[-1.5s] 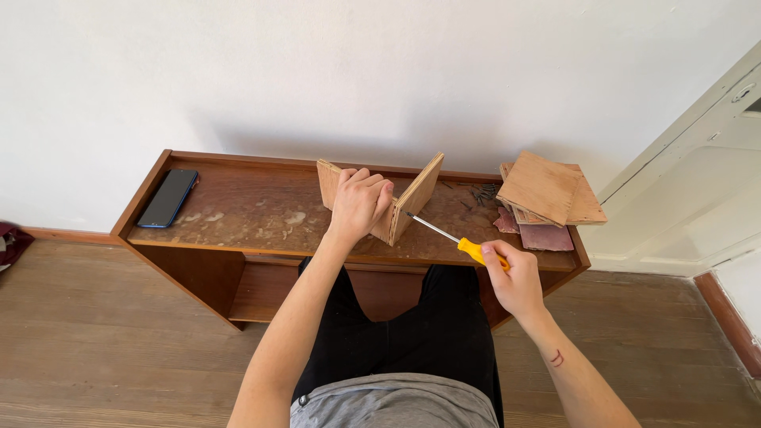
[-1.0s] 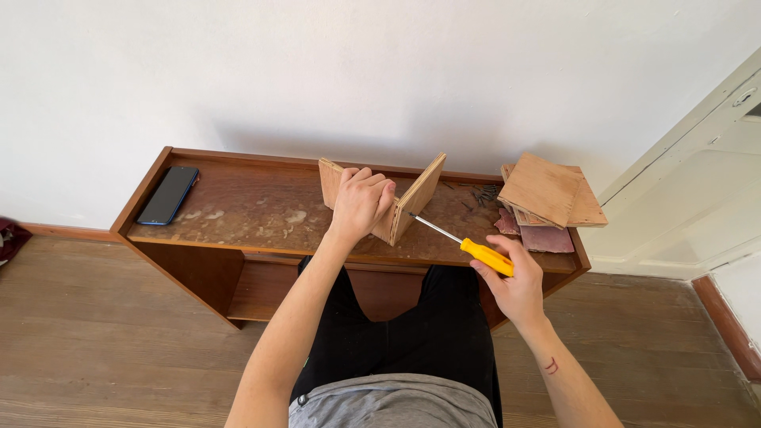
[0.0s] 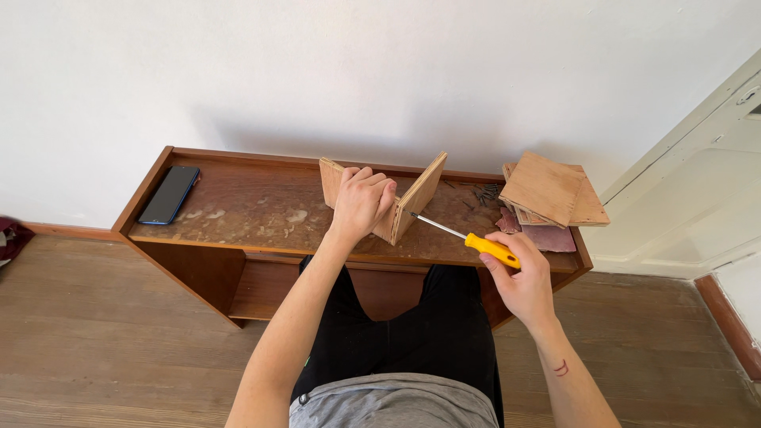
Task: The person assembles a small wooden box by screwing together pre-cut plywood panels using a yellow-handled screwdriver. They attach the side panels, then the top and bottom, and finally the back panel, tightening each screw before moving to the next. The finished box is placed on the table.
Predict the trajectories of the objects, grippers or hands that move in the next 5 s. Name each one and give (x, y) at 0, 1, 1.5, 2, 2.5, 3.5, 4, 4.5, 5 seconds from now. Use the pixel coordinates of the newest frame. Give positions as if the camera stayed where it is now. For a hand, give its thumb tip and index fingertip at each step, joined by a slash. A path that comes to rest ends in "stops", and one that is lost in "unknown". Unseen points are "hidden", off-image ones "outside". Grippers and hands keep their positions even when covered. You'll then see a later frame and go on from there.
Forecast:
right hand: (482, 251)/(484, 240) (489, 245)/(488, 228) (498, 248)/(485, 244) (486, 250)/(480, 240) (478, 255)/(486, 232) (482, 255)/(483, 244) (479, 259)/(481, 245) (486, 262)/(491, 247) (489, 251)/(489, 239)

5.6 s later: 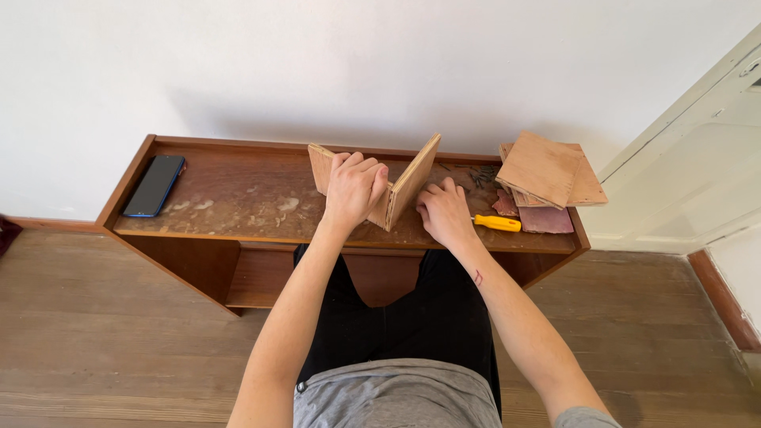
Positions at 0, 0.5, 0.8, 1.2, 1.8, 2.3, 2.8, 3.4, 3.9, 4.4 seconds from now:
square plywood panel: (347, 185) (349, 186) (349, 185) (325, 177) (531, 135) (536, 164) (553, 180) stops
square plywood panel with corner holes: (411, 181) (411, 181) (411, 181) (411, 181) (411, 181) (411, 181) (413, 178) (416, 175) (539, 178) (543, 169)
left hand: (385, 170)/(378, 185) (385, 169)/(376, 187) (384, 168)/(375, 186) (357, 150)/(352, 168) (579, 79)/(538, 77) (513, 140)/(498, 130) (467, 162)/(461, 123) (392, 178)/(395, 166) (519, 167)/(513, 162) (522, 169)/(499, 167)
right hand: (419, 212)/(422, 211) (464, 161)/(468, 162) (459, 172)/(461, 174) (439, 279)/(434, 276) (409, 344)/(407, 346) (417, 343)/(428, 352) (411, 345)/(409, 347) stops

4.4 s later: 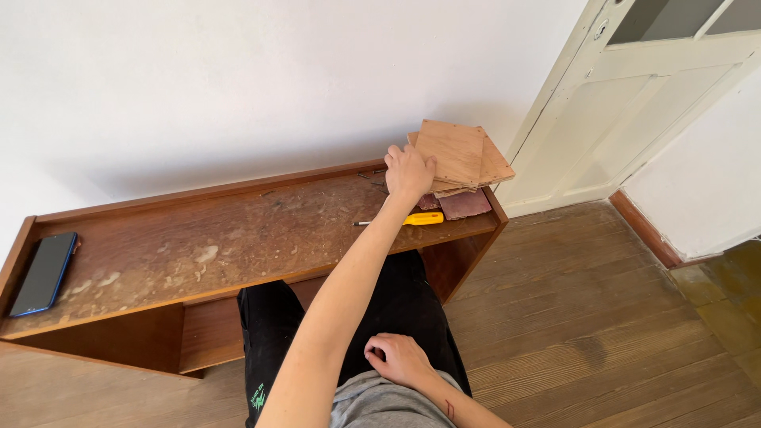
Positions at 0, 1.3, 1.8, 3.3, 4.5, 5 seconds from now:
square plywood panel: (485, 159) (485, 159) (485, 159) (485, 159) (445, 157) (441, 155)
square plywood panel with corner holes: (449, 153) (446, 154) (446, 154) (190, 263) (158, 277) (158, 277)
left hand: (432, 157)/(412, 160) (345, 342)/(339, 346) (344, 341)/(337, 347) (340, 342)/(333, 346) (345, 347)/(341, 349) (342, 346)/(338, 350)
right hand: (368, 355)/(369, 358) (345, 350)/(356, 352) (343, 331)/(348, 335) (158, 286)/(170, 238) (413, 168)/(457, 137) (409, 179)/(454, 142)

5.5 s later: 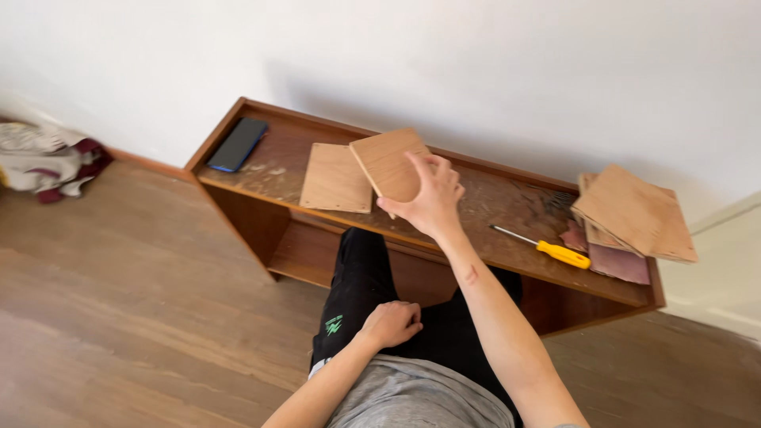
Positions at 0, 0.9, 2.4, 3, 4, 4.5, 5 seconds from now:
square plywood panel: (395, 170) (336, 172) (336, 172) hidden hidden hidden hidden
square plywood panel: (618, 208) (618, 208) (570, 178) (333, 171) stops
square plywood panel: (668, 229) (668, 229) (668, 229) (668, 229) (668, 229) (646, 209) (509, 193)
right hand: (377, 205)/(406, 153) (403, 194)/(429, 153) (522, 187)/(561, 163) (314, 211)/(321, 170) (589, 231)/(575, 207) (590, 217)/(653, 201) (484, 224)/(535, 169)

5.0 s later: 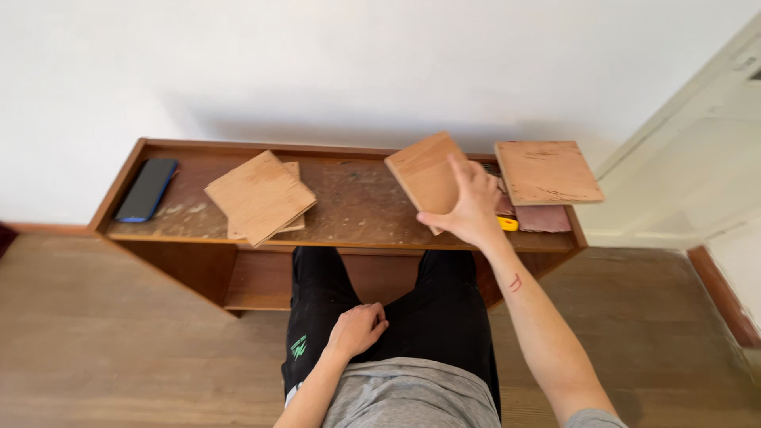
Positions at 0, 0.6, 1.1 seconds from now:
square plywood panel: (433, 181) (266, 189) (268, 188)
right hand: (420, 214)/(455, 153) (254, 226)/(279, 164) (412, 205)/(419, 173)

